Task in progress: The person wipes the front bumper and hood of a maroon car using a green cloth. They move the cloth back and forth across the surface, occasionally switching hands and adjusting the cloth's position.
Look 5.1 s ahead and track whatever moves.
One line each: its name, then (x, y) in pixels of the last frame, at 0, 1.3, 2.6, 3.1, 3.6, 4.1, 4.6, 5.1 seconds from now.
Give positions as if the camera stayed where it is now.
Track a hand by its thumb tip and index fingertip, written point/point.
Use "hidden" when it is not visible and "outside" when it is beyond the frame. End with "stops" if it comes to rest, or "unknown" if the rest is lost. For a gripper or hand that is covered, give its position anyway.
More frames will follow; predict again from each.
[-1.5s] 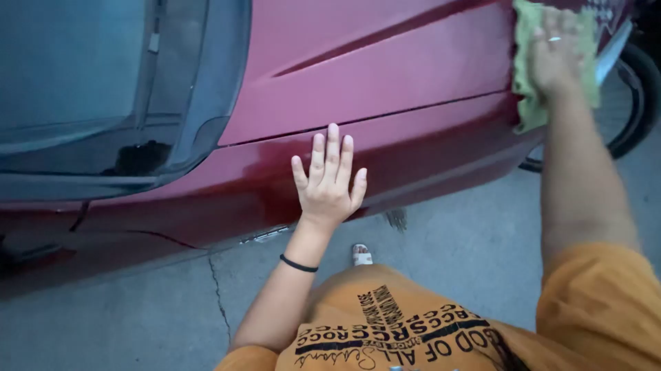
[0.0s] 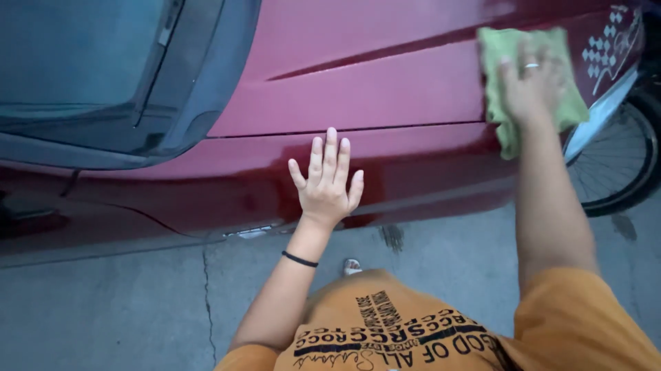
green cloth: (529, 85) (463, 139) (350, 127) (215, 143) (233, 165) (212, 172) (214, 181) (257, 145)
left hand: (358, 170)/(342, 138) (379, 172)/(361, 133) (317, 201)/(297, 163) (225, 134)/(182, 127) (245, 157)/(210, 151) (224, 172)/(197, 157) (237, 171)/(199, 162) (304, 158)/(295, 134)
right hand: (502, 61)/(527, 35) (432, 150)/(458, 119) (313, 154)/(302, 119) (265, 169)/(255, 128) (257, 170)/(242, 166) (269, 164)/(252, 169) (277, 163)/(262, 162) (296, 172)/(284, 152)

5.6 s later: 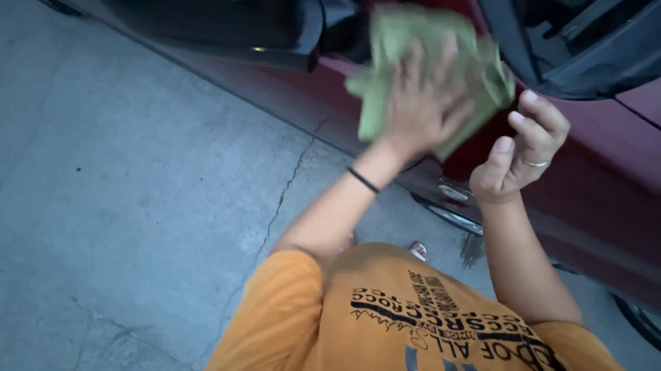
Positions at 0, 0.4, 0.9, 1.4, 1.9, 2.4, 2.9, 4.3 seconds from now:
green cloth: (432, 78) (463, 101) (536, 64) (515, 96) (543, 85) (588, 116) outside (452, 44)
left hand: (467, 108)/(471, 72) (477, 123)/(493, 91) (424, 125)/(421, 96) (409, 126)/(404, 99) (436, 130)/(439, 102) (479, 135)/(490, 107) (535, 141)/(557, 116) (445, 109)/(432, 68)
right hand: (503, 138)/(510, 116) (511, 151)/(513, 114) (481, 81)/(487, 39) (464, 120)/(453, 80) (492, 92)/(503, 53) (532, 123)/(557, 81) (596, 146)/(647, 121) (401, 56)/(405, 15)

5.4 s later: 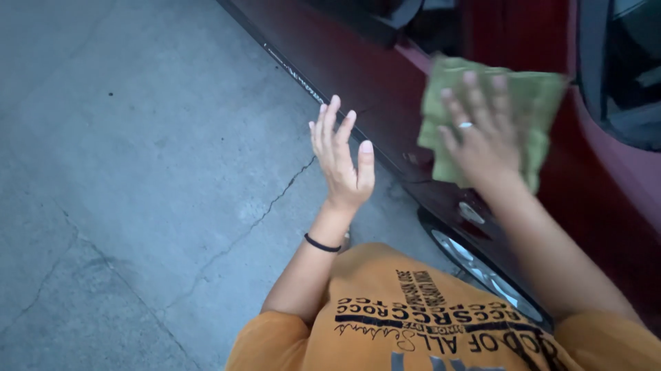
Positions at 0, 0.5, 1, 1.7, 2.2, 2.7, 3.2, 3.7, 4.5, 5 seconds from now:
green cloth: (490, 122) (497, 129) (476, 142) (566, 187) (607, 206) outside (514, 131) (431, 107) (492, 124) (532, 68)
left hand: (368, 145)/(352, 114) (405, 148)/(398, 113) (449, 158)/(453, 123) (535, 195)/(554, 167) (540, 190)/(561, 164) (479, 168)/(489, 141) (460, 145)/(463, 115) (400, 132)/(393, 104) (395, 135)/(388, 106) (419, 132)/(419, 102)
right hand: (442, 135)/(443, 94) (463, 122)/(473, 92) (441, 144)/(449, 108) (528, 170)/(546, 145) (581, 193)/(614, 168) outside (464, 126)/(491, 92) (406, 125)/(390, 96) (454, 133)/(451, 96) (472, 66)/(487, 11)

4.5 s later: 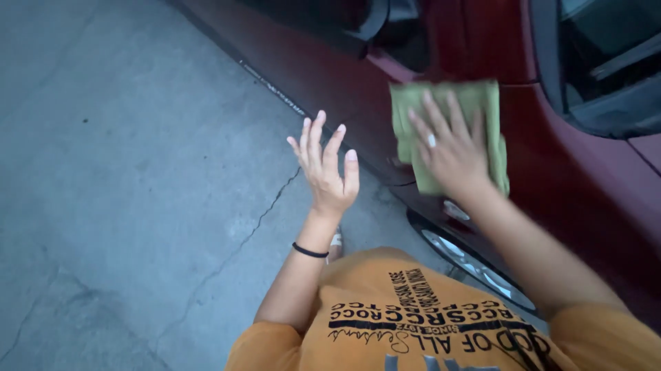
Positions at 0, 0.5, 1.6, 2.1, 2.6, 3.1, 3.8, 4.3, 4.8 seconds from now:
green cloth: (450, 136) (473, 84) (608, 248) (626, 227) (613, 226) (618, 230) (634, 284) (587, 244) (478, 140)
left hand: (352, 153)/(342, 127) (374, 149)/(369, 121) (434, 167)/(442, 140) (456, 178)/(465, 140) (468, 187)/(477, 148) (476, 186)/(485, 148) (488, 184)/(495, 143) (490, 191)/(499, 147) (517, 196)/(534, 144)
right hand: (416, 146)/(409, 111) (419, 84)/(426, 34) (624, 250)/outside (626, 217)/outside (603, 210)/(651, 201) (603, 218)/(641, 202) outside (590, 248)/(622, 254) outside

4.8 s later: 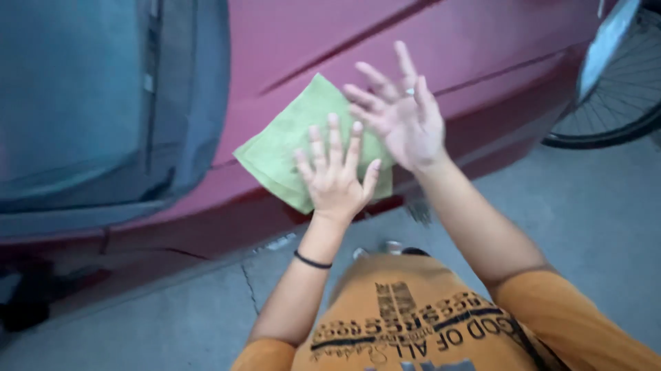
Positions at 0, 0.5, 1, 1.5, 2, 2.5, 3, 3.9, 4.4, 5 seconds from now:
green cloth: (315, 146) (255, 153) (344, 108) (341, 99) (234, 176) (192, 189) (193, 208) (132, 224) (133, 171) (268, 117)
left hand: (374, 159)/(348, 121) (306, 141)/(274, 108) (353, 114)/(325, 84) (244, 175)/(218, 155) (270, 173)/(228, 153) (210, 172)/(172, 164) (195, 187)/(158, 204) (108, 226)/(105, 237) (142, 139)/(106, 127) (230, 173)/(179, 154)
right hand: (426, 77)/(397, 43) (407, 99)/(397, 82) (360, 106)/(368, 71) (338, 121)/(317, 89) (263, 160)/(245, 119) (277, 127)/(265, 102) (245, 123)/(232, 100) (219, 151)/(206, 126) (240, 119)/(225, 103) (254, 147)/(235, 113)

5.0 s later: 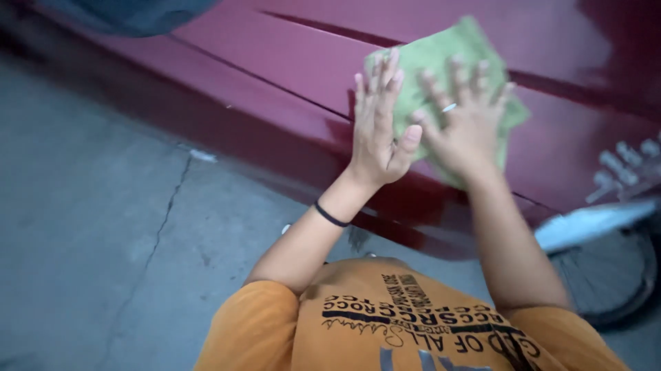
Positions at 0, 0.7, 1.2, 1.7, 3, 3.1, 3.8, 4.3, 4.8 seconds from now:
green cloth: (449, 98) (581, 115) (586, 123) (549, 112) (304, 94) (363, 133) (345, 142) (268, 107) (308, 68)
left hand: (417, 128)/(394, 76) (456, 139)/(450, 83) (455, 136)/(444, 79) (454, 137)/(441, 81) (335, 97)/(310, 65) (400, 146)/(385, 107) (367, 145)/(331, 124) (274, 101)/(236, 90) (338, 51)/(316, 15)
right hand: (411, 114)/(418, 72) (543, 103)/(572, 75) (591, 99)/(605, 103) (520, 97)/(548, 69) (445, 70)/(445, 45) (436, 64)/(436, 40) (424, 72)/(423, 54) (421, 77)/(417, 63) (421, 51)/(418, 29)

